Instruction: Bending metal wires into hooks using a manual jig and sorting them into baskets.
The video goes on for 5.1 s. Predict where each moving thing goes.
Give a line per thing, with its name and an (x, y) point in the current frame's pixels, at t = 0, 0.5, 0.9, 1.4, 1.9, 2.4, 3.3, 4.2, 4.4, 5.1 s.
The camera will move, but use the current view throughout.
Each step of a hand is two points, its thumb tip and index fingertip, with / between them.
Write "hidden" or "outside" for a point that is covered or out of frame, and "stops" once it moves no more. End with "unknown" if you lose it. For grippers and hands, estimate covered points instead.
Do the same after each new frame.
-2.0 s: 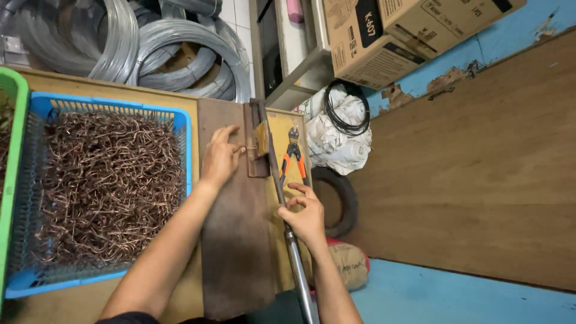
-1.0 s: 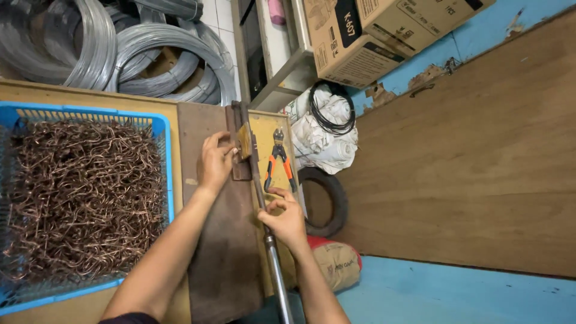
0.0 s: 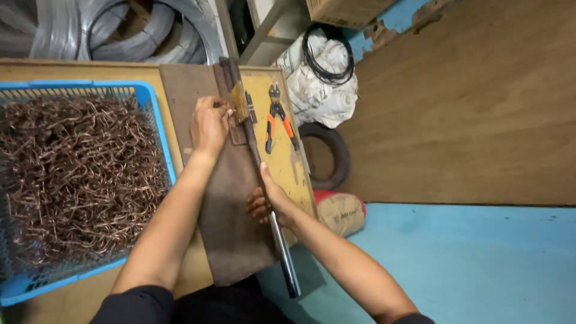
steel bending jig lever: (265, 183) (261, 182) (260, 181) (258, 178) (257, 180) (256, 180) (256, 183) (271, 181) (268, 181) (247, 185)
short copper-colored wire: (234, 112) (234, 113) (234, 114) (233, 112) (232, 114) (232, 114) (227, 116) (234, 130) (233, 138) (198, 174)
left hand: (230, 113)/(230, 111) (231, 114)/(231, 114) (234, 114)/(232, 111) (234, 115)/(231, 111) (233, 114)/(230, 111) (233, 114)/(230, 110) (228, 116)/(226, 112) (228, 134)/(227, 125) (227, 142)/(226, 137) (188, 183)/(192, 179)
right hand: (267, 164)/(249, 201) (260, 165)/(256, 201) (255, 169)/(250, 204) (254, 167)/(248, 203) (254, 169)/(251, 204) (253, 170)/(249, 206) (250, 182)/(261, 187) (263, 173)/(270, 173) (259, 176)/(267, 176) (240, 183)/(251, 182)

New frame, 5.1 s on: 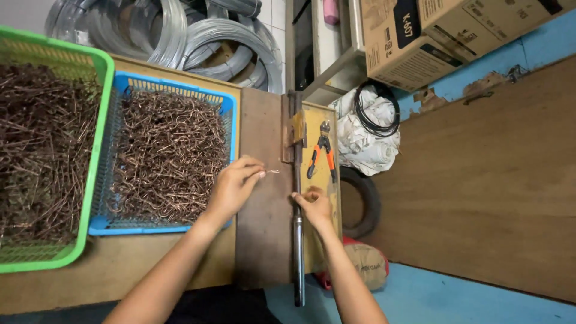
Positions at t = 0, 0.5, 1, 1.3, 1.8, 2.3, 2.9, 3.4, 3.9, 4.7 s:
steel bending jig lever: (298, 198) (292, 193) (292, 193) (292, 193) (292, 193) (292, 193) (292, 193) (292, 193) (292, 193) (310, 195)
short copper-colored wire: (272, 171) (188, 206) hidden hidden hidden hidden hidden hidden hidden hidden
short copper-colored wire: hidden hidden hidden hidden hidden hidden (47, 168) (84, 162) (217, 148) (294, 133)
left hand: (262, 176)/(266, 174) (176, 210)/(176, 208) (158, 204)/(162, 200) (63, 190)/(64, 188) (39, 191)/(37, 191) (24, 194)/(23, 184) (13, 180)/outside (70, 171)/(61, 156) (204, 160)/(207, 149) (283, 134)/(284, 134)
right hand: (293, 194)/(301, 197) (198, 219)/(193, 211) (177, 203)/(178, 199) (87, 181)/(87, 173) (82, 176)/(86, 174) (58, 176)/(51, 173) (46, 164)/(67, 123) (95, 161)/(97, 154) (225, 139)/(226, 142) (303, 191)/(313, 193)

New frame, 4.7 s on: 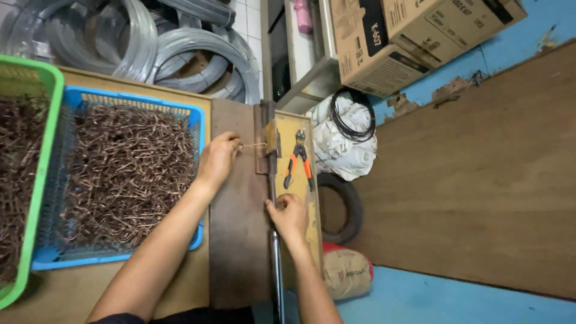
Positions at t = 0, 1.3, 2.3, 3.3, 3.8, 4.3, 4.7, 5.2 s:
steel bending jig lever: (274, 209) (286, 213) (285, 208) (282, 201) (281, 198) (280, 198) (282, 200) (280, 209)
short copper-colored wire: (253, 146) (265, 151) (269, 148) (271, 145) (271, 144) (270, 144) (271, 146) (267, 149)
left hand: (241, 148)/(242, 148) (264, 151)/(263, 150) (267, 147)/(266, 140) (269, 142)/(269, 140) (270, 144)/(269, 143) (269, 144)/(268, 143) (267, 143)/(265, 137) (268, 144)/(265, 147)
right hand: (267, 205)/(278, 206) (281, 209)/(289, 213) (293, 193)/(275, 226) (284, 194)/(272, 224) (281, 193)/(271, 225) (281, 192)/(270, 226) (283, 194)/(272, 225) (273, 213)/(281, 217)

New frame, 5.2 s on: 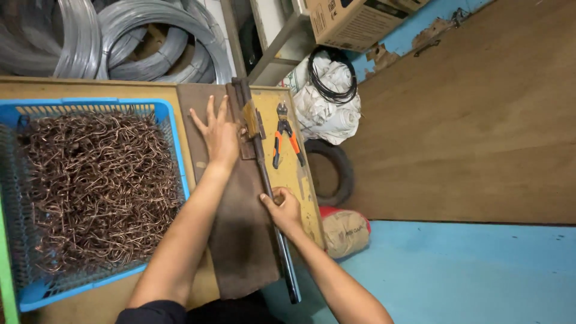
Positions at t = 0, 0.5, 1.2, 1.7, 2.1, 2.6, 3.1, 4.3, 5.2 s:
steel bending jig lever: (268, 193) (282, 194) (261, 198) (224, 195) (224, 195) (224, 195) (224, 195) (224, 195) (264, 195)
short copper-colored wire: (244, 131) (246, 141) (213, 164) (131, 266) hidden hidden hidden hidden hidden
short copper-colored wire: hidden hidden hidden hidden hidden hidden hidden (88, 209) (222, 144)
left hand: (243, 125)/(241, 130) (243, 144)/(243, 139) (205, 172)/(207, 169) (122, 277)/(126, 268) (14, 254)/(25, 245) (0, 255)/(0, 247) outside (56, 232)/(56, 224) (213, 143)/(214, 143)
right hand: (261, 197)/(271, 200) (272, 189)/(283, 192) (254, 200)/(265, 199) (153, 274)/(141, 264) outside outside outside (111, 195)/(111, 174) (257, 194)/(266, 195)

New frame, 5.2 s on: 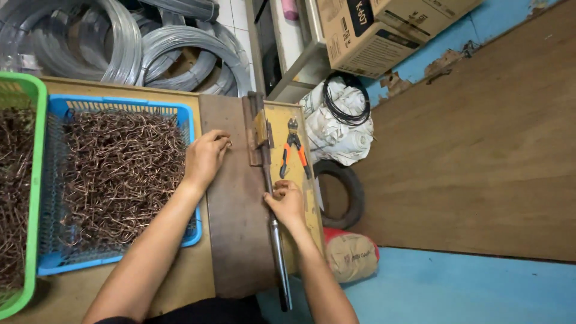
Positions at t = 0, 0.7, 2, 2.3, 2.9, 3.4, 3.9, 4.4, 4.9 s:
steel bending jig lever: (271, 200) (292, 197) (283, 197) (281, 196) (279, 188) (281, 188) (277, 193) (278, 195) (280, 200)
short copper-colored wire: (237, 148) (255, 139) (262, 135) (265, 135) (265, 133) (267, 134) (265, 135) (264, 136) (265, 140)
left hand: (228, 145)/(229, 146) (252, 140)/(251, 137) (262, 137)/(261, 135) (264, 136)/(262, 135) (264, 135)/(263, 133) (266, 134)/(265, 135) (264, 140)/(263, 138) stops
right hand: (264, 198)/(273, 200) (284, 187)/(290, 189) (284, 177)/(282, 209) (279, 182)/(274, 214) (280, 179)/(275, 206) (279, 181)/(272, 209) (269, 181)/(267, 211) (272, 181)/(267, 214) (279, 188)/(273, 219)

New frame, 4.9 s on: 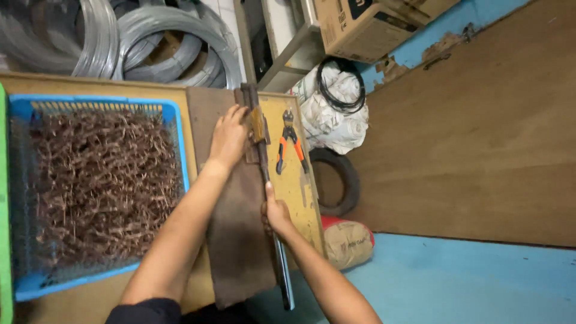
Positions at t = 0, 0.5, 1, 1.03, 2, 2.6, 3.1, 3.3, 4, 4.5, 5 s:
short copper-colored wire: (250, 133) (250, 135) (249, 136) (249, 135) (243, 158) (140, 221) hidden hidden hidden hidden hidden
short copper-colored wire: hidden hidden hidden hidden hidden hidden hidden hidden hidden (24, 239) (207, 188)
left hand: (249, 134)/(249, 129) (249, 136)/(248, 133) (247, 137)/(247, 134) (247, 138)/(247, 134) (233, 159)/(234, 155) (134, 229)/(133, 222) (95, 247)/(94, 239) outside outside (13, 247)/(11, 234) (198, 193)/(196, 179)
right hand: (268, 185)/(263, 218) (270, 192)/(269, 204) (270, 193)/(277, 200) (272, 191)/(279, 198) (263, 190)/(270, 197) (245, 198)/(260, 177) (145, 263)/(139, 232) (85, 237)/(70, 225) outside (42, 243)/(38, 235) (216, 185)/(216, 182)

